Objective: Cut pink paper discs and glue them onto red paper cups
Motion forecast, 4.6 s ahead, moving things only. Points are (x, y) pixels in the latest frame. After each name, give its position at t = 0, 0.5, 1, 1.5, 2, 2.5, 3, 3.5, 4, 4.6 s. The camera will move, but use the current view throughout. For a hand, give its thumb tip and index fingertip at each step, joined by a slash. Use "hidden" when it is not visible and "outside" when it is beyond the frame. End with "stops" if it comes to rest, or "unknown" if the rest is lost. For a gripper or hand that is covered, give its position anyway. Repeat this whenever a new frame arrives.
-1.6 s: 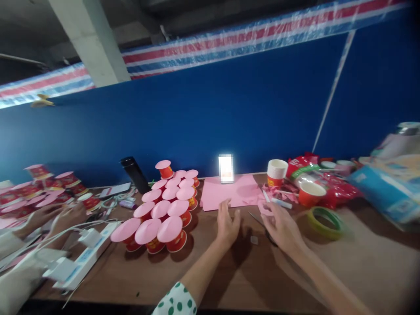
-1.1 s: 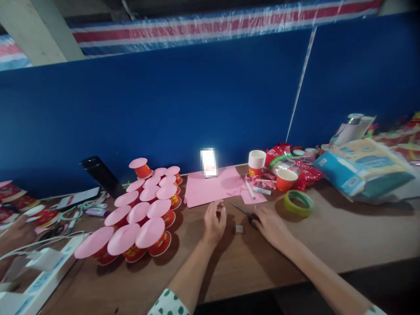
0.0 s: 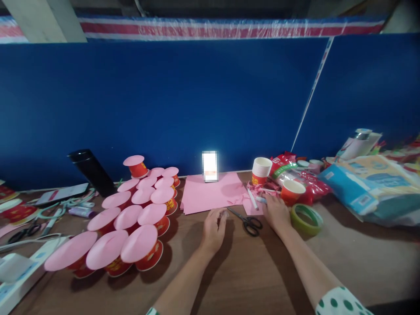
left hand: (226, 214)/(229, 210) (228, 219)/(230, 214) (229, 215)/(228, 207) (233, 217)/(231, 208) (234, 221)/(233, 212) (234, 222)/(233, 211) (235, 223)/(233, 211) (236, 223)/(234, 212) (234, 221)/(233, 211) (233, 221)/(234, 213)
right hand: (264, 202)/(263, 195) (265, 202)/(263, 197) (238, 218)/(233, 210) (246, 207)/(241, 201) (269, 197)/(268, 192) (269, 198)/(268, 193) (267, 198)/(265, 193) (267, 198)/(267, 193) (268, 197)/(266, 191) (263, 168)/(261, 161)

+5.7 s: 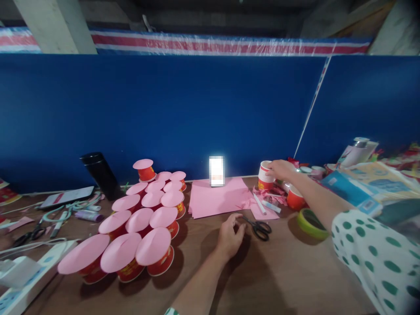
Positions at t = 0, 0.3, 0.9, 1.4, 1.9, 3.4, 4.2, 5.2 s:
black-handled scissors: (257, 227) (257, 227) (257, 227) (257, 227) (257, 227) (257, 227) (269, 223) (271, 204)
open red paper cup: (266, 170) (269, 165) (236, 195) (210, 233) (209, 228) stops
small pink paper piece: (264, 212) (264, 212) (264, 212) (264, 212) (264, 212) (264, 212) (260, 210) (255, 201)
left hand: (243, 225)/(244, 217) (243, 225)/(244, 217) (246, 235)/(241, 218) (259, 254)/(260, 234) (265, 254)/(267, 231) (256, 241)/(258, 226) (251, 235)/(252, 222) (238, 219)/(234, 216)
right hand: (266, 173)/(268, 172) (264, 171)/(268, 164) (237, 197)/(238, 193) (233, 239)/(224, 218) (261, 207)/(263, 198) (260, 203)/(260, 203) (264, 214)/(265, 212) (262, 203)/(261, 204)

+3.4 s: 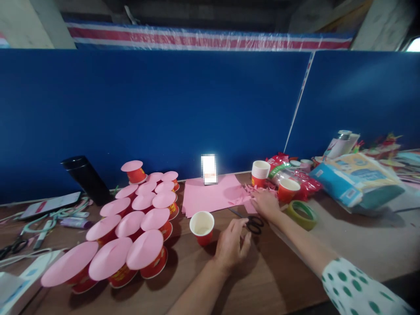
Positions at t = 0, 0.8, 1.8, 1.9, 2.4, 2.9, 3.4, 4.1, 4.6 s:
black-handled scissors: (252, 223) (261, 217) (262, 199) (261, 198) (234, 215) (252, 196) (240, 202) (256, 198) (240, 205)
small pink paper piece: (251, 207) (251, 205) (246, 198) (245, 194) (221, 207) (221, 211) (222, 209) (226, 214) (227, 221)
left hand: (248, 236)/(250, 221) (243, 230)/(244, 217) (230, 215)/(227, 213) (226, 214)/(223, 211) (217, 210)/(217, 207) (217, 212)/(217, 210) (220, 213)/(219, 208) (222, 212)/(223, 212) (220, 219)/(204, 209)
right hand: (252, 199)/(252, 198) (256, 209)/(257, 206) (254, 199)/(252, 200) (253, 196)/(252, 197) (230, 212)/(226, 211) (250, 195)/(241, 192) (239, 199)/(237, 202) (254, 193)/(249, 189) (234, 207)/(233, 199)

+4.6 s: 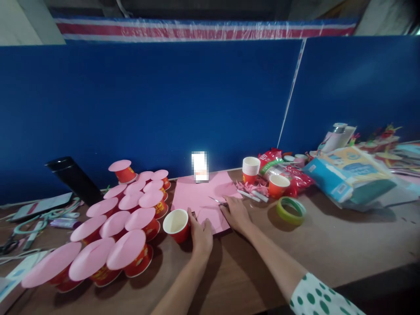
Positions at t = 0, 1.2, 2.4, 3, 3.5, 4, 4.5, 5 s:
white pen: (249, 196) (249, 196) hidden (241, 196) (239, 201) (232, 203) (233, 204) (235, 209)
left hand: (206, 218)/(191, 207) (241, 226)/(244, 220) (249, 206)/(245, 205) (239, 199)/(244, 203) (241, 207)/(241, 215) (228, 207)/(228, 212) (227, 208)/(228, 215) (232, 211)/(237, 218)
right hand: (222, 205)/(222, 196) (248, 210)/(248, 204) (255, 192)/(252, 191) (251, 185)/(249, 185) (246, 182)/(244, 185) (243, 186)/(242, 186) (241, 192)/(241, 191) (239, 199)/(238, 200)

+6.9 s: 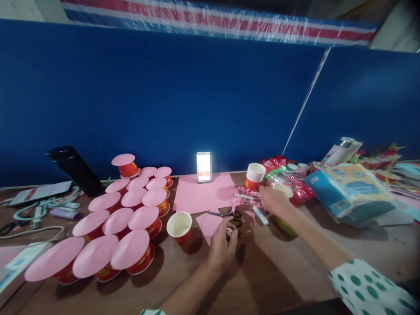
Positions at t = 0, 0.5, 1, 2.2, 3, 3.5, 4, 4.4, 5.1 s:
white and blue glue stick: (261, 215) (257, 211) (226, 219) (224, 221) (224, 224) (240, 193) (240, 191) hidden hidden
left hand: (234, 230)/(234, 219) (236, 231)/(238, 222) (231, 223)/(231, 216) (226, 223)/(227, 218) (227, 224)/(228, 217) (231, 230)/(233, 220) (233, 235)/(237, 226) (237, 240)/(239, 241) (235, 239)/(235, 243)
right hand: (262, 197)/(260, 194) (256, 213)/(258, 209) (232, 226)/(227, 218) (230, 212)/(227, 206) (231, 214)/(228, 209) (240, 194)/(240, 191) (243, 191)/(241, 190) (251, 199)/(252, 199) (248, 214)/(240, 210)

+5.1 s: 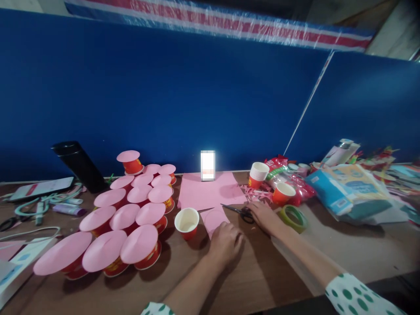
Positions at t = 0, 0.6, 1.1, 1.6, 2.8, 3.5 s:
black-handled scissors: (241, 212) (233, 210) (244, 213) (244, 213) (243, 204) (243, 211)
open red paper cup: (188, 224) (188, 224) (182, 224) (172, 233) stops
small pink paper piece: (215, 220) (215, 222) (215, 216) (215, 216) (216, 233) (215, 237)
right hand: (253, 211)/(245, 207) (235, 211)/(228, 207) (183, 235)/(180, 210) (197, 213)/(197, 192) (242, 204)/(238, 198) (238, 210)/(236, 202)

